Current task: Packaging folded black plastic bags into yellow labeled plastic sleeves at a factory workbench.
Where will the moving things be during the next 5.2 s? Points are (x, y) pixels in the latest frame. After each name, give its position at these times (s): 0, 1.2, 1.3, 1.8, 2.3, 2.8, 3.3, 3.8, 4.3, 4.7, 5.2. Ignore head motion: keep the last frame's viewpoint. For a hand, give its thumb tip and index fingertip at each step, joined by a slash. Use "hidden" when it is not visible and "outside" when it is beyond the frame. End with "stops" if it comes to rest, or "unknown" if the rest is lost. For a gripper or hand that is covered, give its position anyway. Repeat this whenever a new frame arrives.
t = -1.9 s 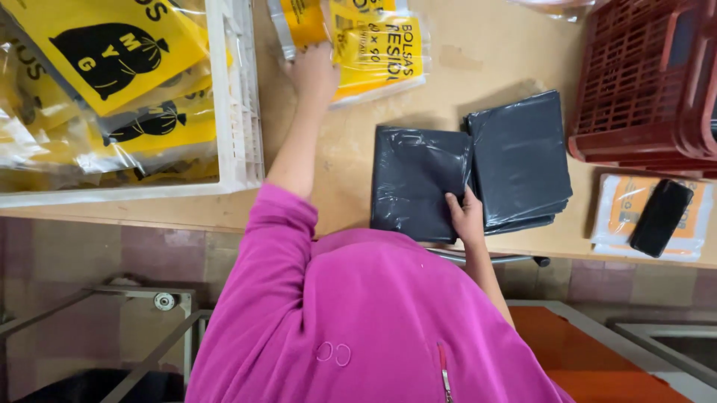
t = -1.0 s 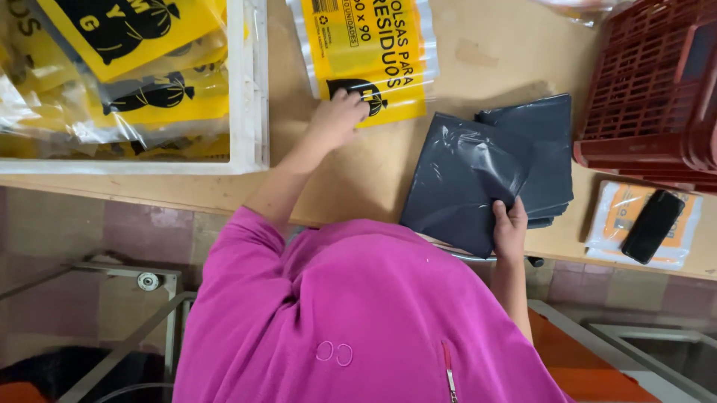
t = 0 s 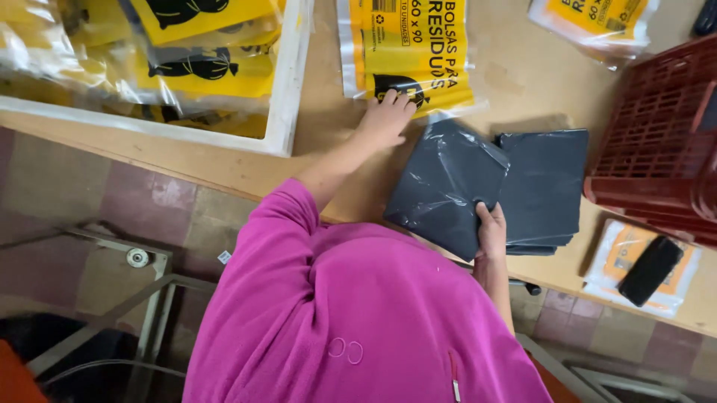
folded black plastic bag bundle: (448, 188) (427, 178) (427, 176) (418, 168) (407, 176) (372, 165) (383, 175) (330, 172) (24, 150) outside hidden
yellow labeled plastic sleeve: (417, 47) (404, 44) (401, 41) (391, 45) (398, 42) (373, 46) (386, 87) (418, 158) outside hidden outside
left hand: (401, 135)/(406, 111) (399, 102)/(395, 101) (396, 104)/(395, 99) (376, 103)/(375, 97) (389, 113)/(385, 109) (339, 116)/(337, 103) (329, 158)/(334, 138) (406, 232)/(406, 163) outside unknown
right hand: (481, 203)/(482, 200) (459, 199)/(455, 190) (457, 196)/(455, 184) (449, 185)/(447, 174) (439, 183)/(438, 175) (427, 105)/(431, 101) (437, 155)/(433, 166) (473, 190)/(464, 197) (390, 115)/(388, 119) outside (270, 13)/outside

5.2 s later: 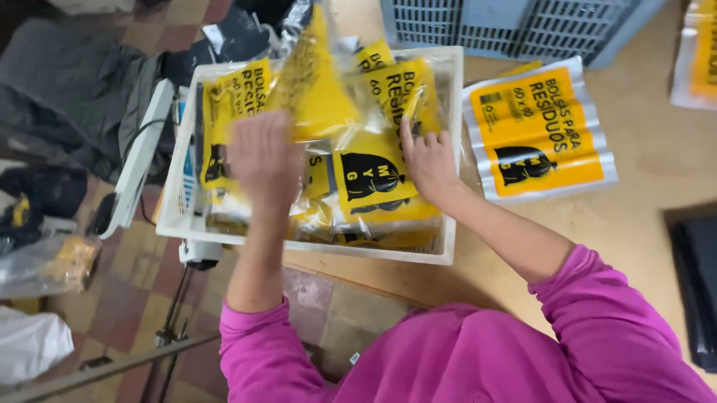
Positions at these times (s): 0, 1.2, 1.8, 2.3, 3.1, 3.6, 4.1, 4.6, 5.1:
yellow labeled plastic sleeve: (314, 98) (456, 135) stops
folded black plastic bag bundle: (700, 289) (695, 317) (641, 322) (653, 325) (622, 304) (626, 302) (629, 293) (611, 284) (654, 296)
yellow labeled plastic sleeve: (538, 131) (538, 131) (538, 131) (538, 131) (553, 146) (575, 148) (541, 179) (554, 181) (568, 187)
left hand: (288, 137)/(291, 116) (543, 268)/(543, 247) (556, 257)/(546, 246) (580, 264)/(566, 257) (527, 198)/(527, 189) (553, 179)/(551, 179) (541, 220)/(542, 220) (558, 233)/(555, 221) (562, 237)/(556, 232)
right hand: (420, 158)/(409, 121) (584, 312)/(588, 312) (593, 357)/(594, 354) (626, 297)/(651, 280) (615, 307)/(613, 293) (637, 305)/(628, 300) (642, 305)/(641, 302) (601, 287)/(597, 277) (654, 314)/(652, 308)

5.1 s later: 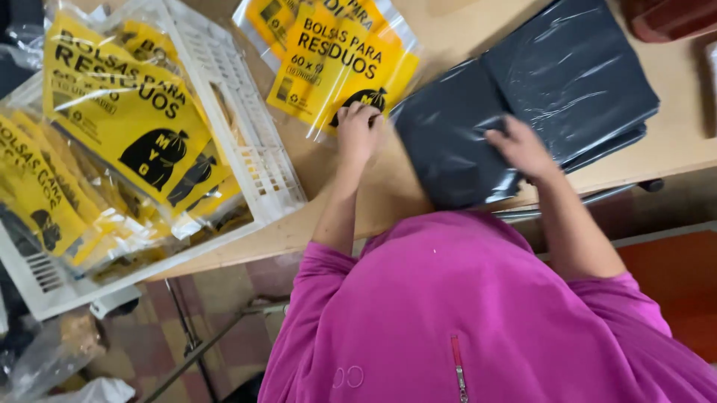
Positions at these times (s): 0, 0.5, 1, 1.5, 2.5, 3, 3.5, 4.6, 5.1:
folded black plastic bag bundle: (455, 137) (454, 136) (459, 136) (433, 146) (449, 151) (446, 150) (417, 161) (414, 189) (286, 234)
yellow labeled plastic sleeve: (342, 73) (341, 74) (336, 68) (339, 70) (331, 78) (331, 73) (341, 70) (379, 135) (279, 216)
left hand: (383, 116)/(378, 115) (381, 116)/(378, 119) (385, 119)/(367, 108) (366, 121)/(369, 117) (383, 121)/(367, 124) (382, 114)/(367, 122) (381, 118)/(374, 119) (365, 210)/(364, 202) (346, 235)/(277, 198)
right hand: (487, 138)/(486, 132) (491, 135)/(490, 130) (498, 133)/(498, 128) (464, 138)/(463, 131) (483, 148)/(484, 139) (478, 147)/(480, 139) (437, 156)/(436, 143) (457, 159)/(465, 146) (343, 186)/(342, 190)

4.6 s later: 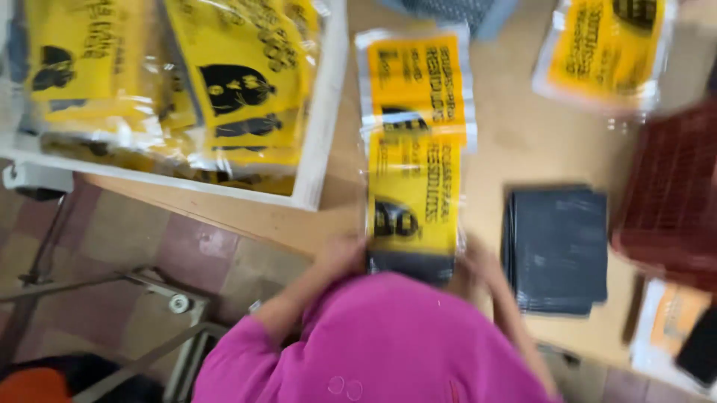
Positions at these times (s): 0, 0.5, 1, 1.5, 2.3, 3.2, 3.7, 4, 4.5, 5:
folded black plastic bag bundle: (411, 255) (316, 226) outside hidden hidden hidden hidden hidden hidden hidden
yellow labeled plastic sleeve: (414, 196) (415, 202) outside outside (240, 71) (237, 84) stops
folded black plastic bag bundle: (557, 246) (557, 246) (557, 246) (557, 246) (556, 223) (509, 220) (434, 233) (422, 223) (417, 231) (464, 233)
yellow labeled plastic sleeve: (417, 84) (417, 84) (417, 84) (417, 84) (417, 84) (417, 84) (417, 84) (396, 96) (399, 109) (388, 123)
left hand: (362, 248)/(365, 241) (400, 256)/(380, 192) outside outside (278, 109)/(267, 67) (412, 208)/(411, 188) (432, 194)/(428, 182) (389, 149)/(392, 144) (391, 127)/(394, 128) (397, 170)/(397, 175)
right hand: (458, 252)/(465, 246) (451, 216)/(441, 218) (231, 10)/outside (274, 54)/(278, 26) (502, 214)/(523, 205) (450, 239)/(451, 233) (448, 224)/(473, 201) (448, 235)/(450, 233) (450, 241)/(448, 222) (492, 248)/(493, 240)

